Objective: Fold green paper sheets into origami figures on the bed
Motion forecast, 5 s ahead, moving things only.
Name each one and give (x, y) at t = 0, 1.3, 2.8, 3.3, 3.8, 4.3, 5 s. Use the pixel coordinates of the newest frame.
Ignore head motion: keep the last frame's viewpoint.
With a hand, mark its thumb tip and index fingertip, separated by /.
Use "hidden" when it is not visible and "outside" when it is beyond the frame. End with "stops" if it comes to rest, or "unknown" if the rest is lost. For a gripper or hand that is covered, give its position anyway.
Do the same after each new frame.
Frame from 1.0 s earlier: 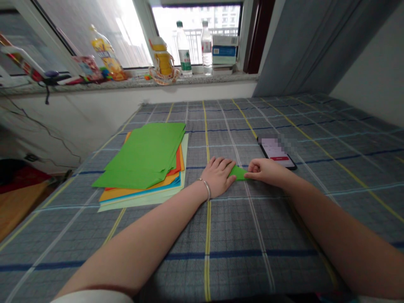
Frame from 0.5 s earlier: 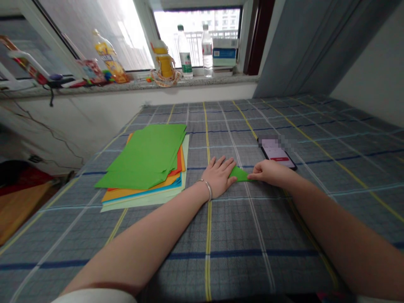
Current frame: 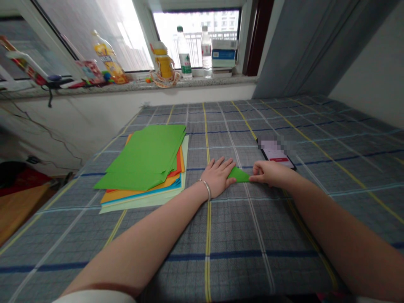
folded green origami paper: (237, 175) (231, 174) (232, 169) (234, 166) (235, 166) (233, 169) (236, 171)
left hand: (236, 180)/(235, 164) (219, 179)/(228, 171) (231, 173)/(232, 171) (223, 168)/(226, 164) (223, 169)/(226, 163) (227, 171)/(226, 171) (226, 173)/(224, 175)
right hand: (250, 181)/(256, 177) (242, 181)/(239, 182) (236, 174)/(238, 176) (245, 170)/(248, 173) (246, 169)/(250, 170) (235, 175)/(234, 173) (240, 170)/(243, 170)

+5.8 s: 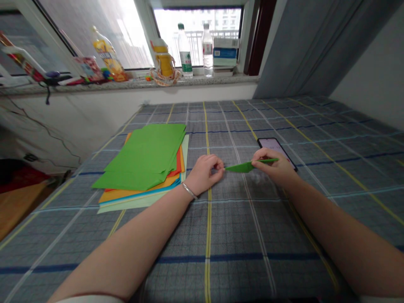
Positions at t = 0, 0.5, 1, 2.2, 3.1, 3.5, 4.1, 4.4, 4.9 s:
folded green origami paper: (246, 167) (239, 168) (235, 172) (222, 162) (221, 157) (224, 160) (228, 166) (230, 170) (232, 170)
left hand: (222, 169)/(220, 171) (228, 172)/(231, 162) (231, 173)/(231, 172) (215, 159)/(209, 146) (223, 163)/(214, 140) (229, 169)/(223, 148) (228, 170)/(228, 151) (223, 173)/(228, 157) (226, 174)/(228, 154)
right hand: (251, 162)/(254, 163) (244, 168)/(246, 167) (238, 176)/(239, 177) (240, 176)/(244, 178) (235, 186)/(234, 181) (230, 179)/(227, 163) (232, 174)/(228, 158) (237, 171)/(229, 157) (237, 167)/(229, 161)

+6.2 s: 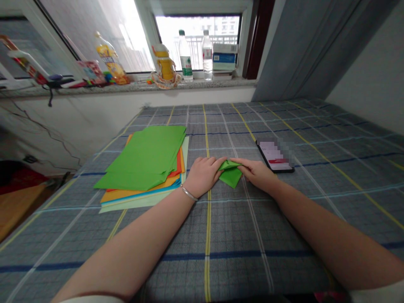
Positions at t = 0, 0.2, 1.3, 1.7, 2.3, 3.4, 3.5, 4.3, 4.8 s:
left hand: (223, 171)/(226, 159) (223, 171)/(226, 158) (221, 172)/(227, 167) (220, 174)/(227, 170) (220, 175)/(226, 171) (232, 174)/(230, 165) (232, 174)/(230, 166) (225, 176)/(218, 176) (227, 177)/(221, 167)
right hand: (238, 167)/(229, 161) (240, 167)/(231, 161) (243, 168)/(233, 166) (244, 173)/(233, 170) (234, 180)/(234, 172) (228, 181)/(231, 167) (229, 181)/(232, 168) (229, 182)/(244, 177) (230, 178)/(241, 167)

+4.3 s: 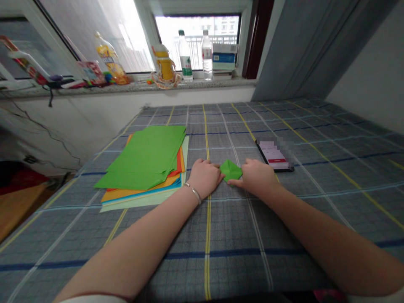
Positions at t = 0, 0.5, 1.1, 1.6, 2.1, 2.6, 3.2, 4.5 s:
folded green origami paper: (230, 171) (230, 169) (230, 164) (226, 167) (224, 167) (224, 175) (228, 183) (230, 163)
left hand: (224, 175)/(218, 176) (226, 177)/(220, 166) (225, 166)/(227, 174) (222, 159)/(223, 167) (214, 155)/(215, 166) (220, 160)/(216, 169) (224, 164)/(219, 173) (224, 164)/(227, 163)
right hand: (228, 181)/(244, 177) (230, 178)/(240, 167) (230, 171)/(230, 175) (228, 173)/(231, 181) (225, 175)/(231, 184) (226, 177)/(230, 183) (229, 168)/(238, 178) (235, 164)/(234, 164)

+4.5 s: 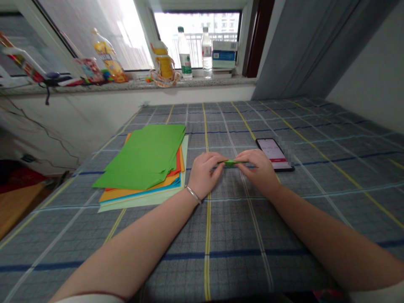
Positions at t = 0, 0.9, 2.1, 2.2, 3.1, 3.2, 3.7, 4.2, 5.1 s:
folded green origami paper: (230, 162) (228, 160) (229, 154) (229, 154) (228, 154) (227, 155) (227, 157) (229, 156) (232, 161)
left hand: (224, 164)/(227, 162) (229, 167)/(229, 168) (223, 163)/(224, 163) (222, 163)/(223, 163) (225, 163)/(226, 158) (220, 160)/(221, 149) (208, 151)/(214, 148) (202, 150)/(211, 148) (222, 161)/(223, 151)
right hand: (235, 164)/(234, 164) (232, 168)/(229, 167) (241, 166)/(240, 166) (241, 165)/(240, 166) (232, 165)/(238, 145) (233, 163)/(239, 145) (247, 154)/(244, 148) (257, 150)/(248, 146) (237, 165)/(236, 162)

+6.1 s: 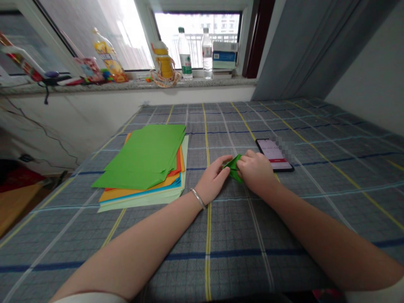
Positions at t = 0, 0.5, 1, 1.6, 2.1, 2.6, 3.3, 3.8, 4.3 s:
folded green origami paper: (235, 166) (234, 165) (232, 164) (231, 165) (230, 168) (229, 173) (227, 173) (232, 173) (232, 172)
left hand: (230, 168)/(234, 159) (219, 161)/(226, 157) (214, 154)/(223, 153) (210, 152)/(218, 155) (206, 157)/(206, 166) (208, 165)/(203, 169) (207, 166)/(203, 167) (229, 174)/(230, 164) (231, 178)/(231, 163)
right hand: (239, 168)/(241, 171) (241, 165)/(242, 158) (247, 170)/(248, 166) (249, 162)/(254, 168) (247, 160)/(253, 170) (245, 163)/(250, 170) (235, 172)/(234, 170) (231, 178)/(231, 169) (230, 180)/(232, 168)

